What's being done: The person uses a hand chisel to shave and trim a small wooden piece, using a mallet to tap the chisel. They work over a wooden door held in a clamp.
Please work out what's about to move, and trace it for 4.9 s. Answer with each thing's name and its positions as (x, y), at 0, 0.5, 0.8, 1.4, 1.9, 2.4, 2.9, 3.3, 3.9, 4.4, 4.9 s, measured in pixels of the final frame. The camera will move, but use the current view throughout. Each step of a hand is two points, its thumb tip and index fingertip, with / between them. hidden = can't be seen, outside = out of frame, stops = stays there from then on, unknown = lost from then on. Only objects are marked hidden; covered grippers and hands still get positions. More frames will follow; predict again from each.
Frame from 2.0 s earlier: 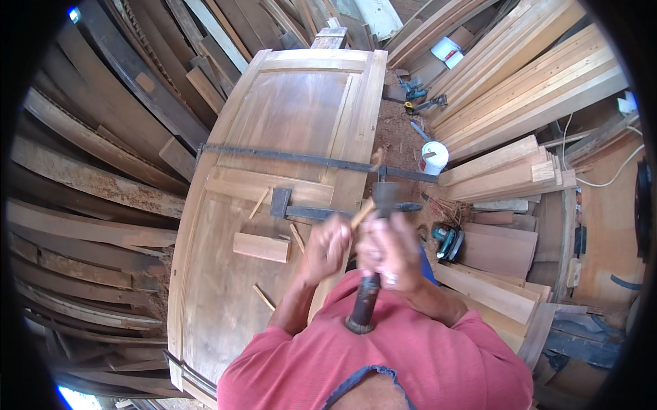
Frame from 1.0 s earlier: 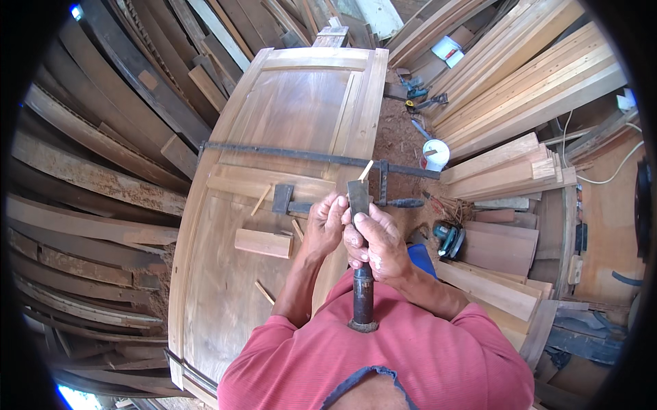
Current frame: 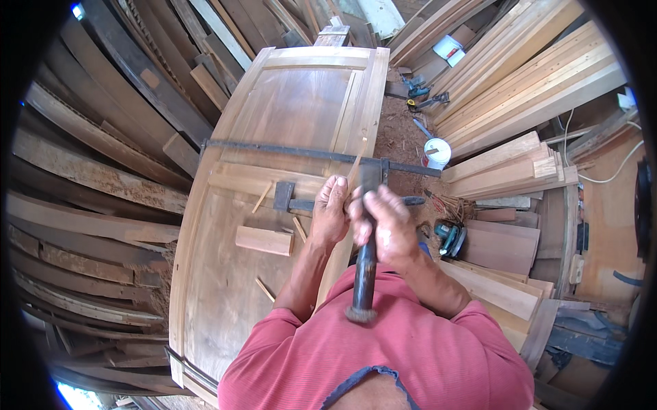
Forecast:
chisel with dark handle: (366, 244) (383, 237) (382, 227) (380, 252) (362, 252) (376, 235) (352, 263) (402, 245) (355, 244) (370, 251) (359, 253)
thin whittled wooden peg: (353, 171) (354, 205) (363, 193) (360, 229) (351, 207) (341, 185) (345, 171) (363, 229) (340, 161) (358, 208) (346, 194)
left hand: (340, 180)/(348, 192) (336, 211)/(345, 227) (347, 203)/(361, 216) (343, 216)/(347, 232) (336, 201)/(345, 217) (323, 191)/(342, 204) (325, 186)/(339, 200) (342, 228)/(346, 247) (325, 169)/(337, 182) (341, 216)/(341, 222) (329, 207)/(337, 224)
right hand: (373, 193)/(360, 193) (386, 191)/(373, 188) (385, 181)/(372, 178) (386, 208)/(371, 214) (361, 216)/(351, 225) (379, 190)/(369, 189) (342, 225)/(333, 231) (400, 216)/(388, 218) (351, 196)/(342, 202) (373, 209)/(361, 216) (362, 207)/(352, 217)

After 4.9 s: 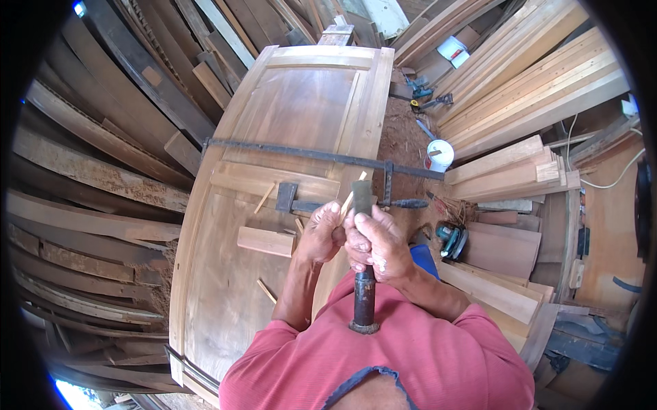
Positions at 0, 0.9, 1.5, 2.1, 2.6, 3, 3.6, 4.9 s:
chisel with dark handle: (363, 258) (365, 246) (385, 258) (401, 241) (391, 222) (369, 247) (352, 268) (371, 265)
thin whittled wooden peg: (350, 198) (353, 179) (352, 227) (347, 224) (359, 210) (343, 177) (349, 181) (351, 217)
left hand: (333, 211)/(341, 227) (339, 191)/(351, 203) (336, 230)/(344, 246) (333, 233)/(340, 247) (345, 218)/(357, 227) (335, 191)/(344, 196) (331, 198)/(340, 212) (334, 226)/(335, 241)
right hand: (367, 213)/(357, 222) (373, 196)/(360, 196) (395, 215)/(382, 222) (402, 203)/(394, 207) (378, 193)/(371, 190) (376, 198)/(364, 192) (347, 221)/(337, 227) (375, 220)/(362, 226)

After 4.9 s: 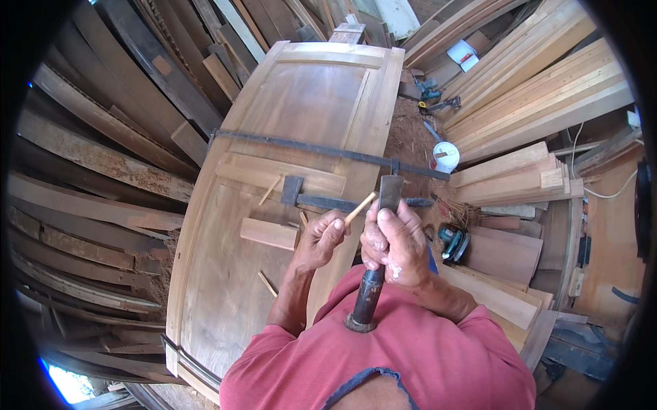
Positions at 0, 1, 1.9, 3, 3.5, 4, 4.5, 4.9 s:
chisel with dark handle: (378, 256) (357, 262) (352, 255) (360, 257) (369, 266) (381, 243) (376, 243) (370, 241)
thin whittled wooden peg: (358, 209) (360, 177) (333, 180) (330, 184) (343, 220) (274, 243) (275, 255) (275, 255)
thicker wooden stick: (304, 219) (304, 219) (304, 219) (304, 219) (304, 219) (304, 219) (290, 225) (288, 226)
left hand: (341, 217)/(341, 233) (340, 196)/(346, 206) (320, 190)/(333, 205) (322, 196)/(336, 206) (325, 229)/(334, 240) (277, 249)/(274, 250) (323, 235)/(312, 230) (318, 226)/(319, 223)
right hand: (383, 211)/(371, 217) (350, 223)/(343, 230) (350, 208)/(341, 216) (361, 209)/(351, 215) (374, 224)/(363, 230) (382, 207)/(377, 210) (372, 208)/(370, 209) (363, 206)/(361, 207)

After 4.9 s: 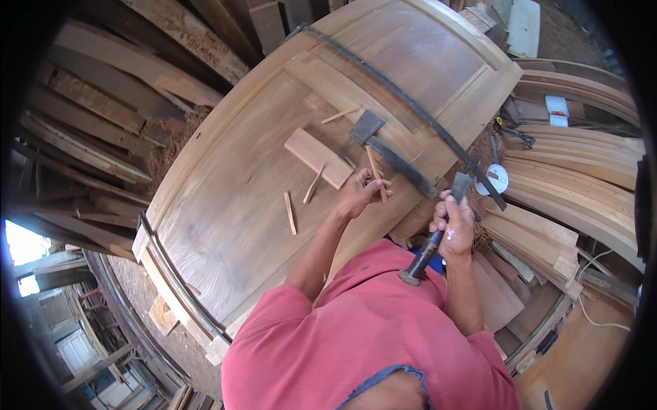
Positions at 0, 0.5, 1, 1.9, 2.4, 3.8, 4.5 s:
chisel with dark handle: (437, 232) (430, 218) (444, 219) (462, 226) (455, 245) (468, 244) (452, 256)
thicker wooden stick: (377, 173) (409, 170) (472, 212) (447, 221) (445, 243) (482, 227) (529, 255)
short wooden stick: (291, 213) (291, 213) (291, 213) (291, 213) (293, 194) (432, 180) hidden
left hand: (380, 180)/(380, 176) (384, 167)/(395, 172) (424, 200)/(420, 193) (390, 218)/(382, 206) (299, 205)/(299, 205) (405, 186)/(408, 188) (440, 233)/(433, 241)
right hand: (451, 196)/(447, 194) (445, 179)/(437, 174) (451, 184)/(437, 195) (461, 201)/(459, 203) (452, 226)/(454, 223) (472, 222)/(469, 224) (453, 232)/(453, 232)

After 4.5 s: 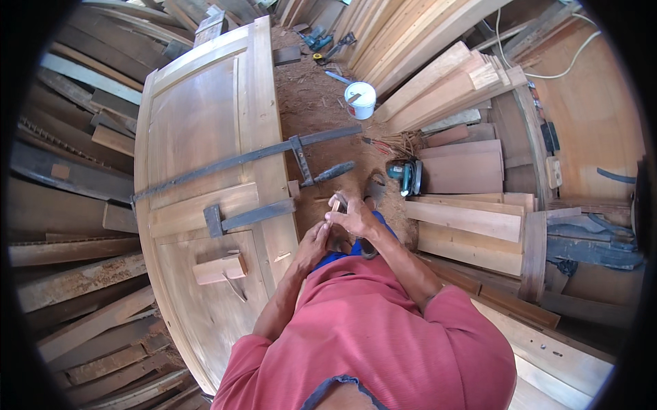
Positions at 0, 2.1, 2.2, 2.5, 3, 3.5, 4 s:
chisel with dark handle: (356, 225) (406, 211) (407, 209) (405, 177) (409, 161) (387, 173) (310, 275)
left hand: (327, 224)/(334, 231) (311, 206)/(299, 188) (307, 205)/(294, 188) (306, 208)/(290, 198) (309, 196)/(293, 195) (309, 190)/(296, 188) (314, 314)/(316, 311)
right hand: (331, 214)/(335, 211) (398, 196)/(397, 204) (398, 196)/(398, 204) (395, 177)/(397, 174) (397, 159)/(401, 162) (378, 181)/(384, 180) (311, 288)/(304, 283)

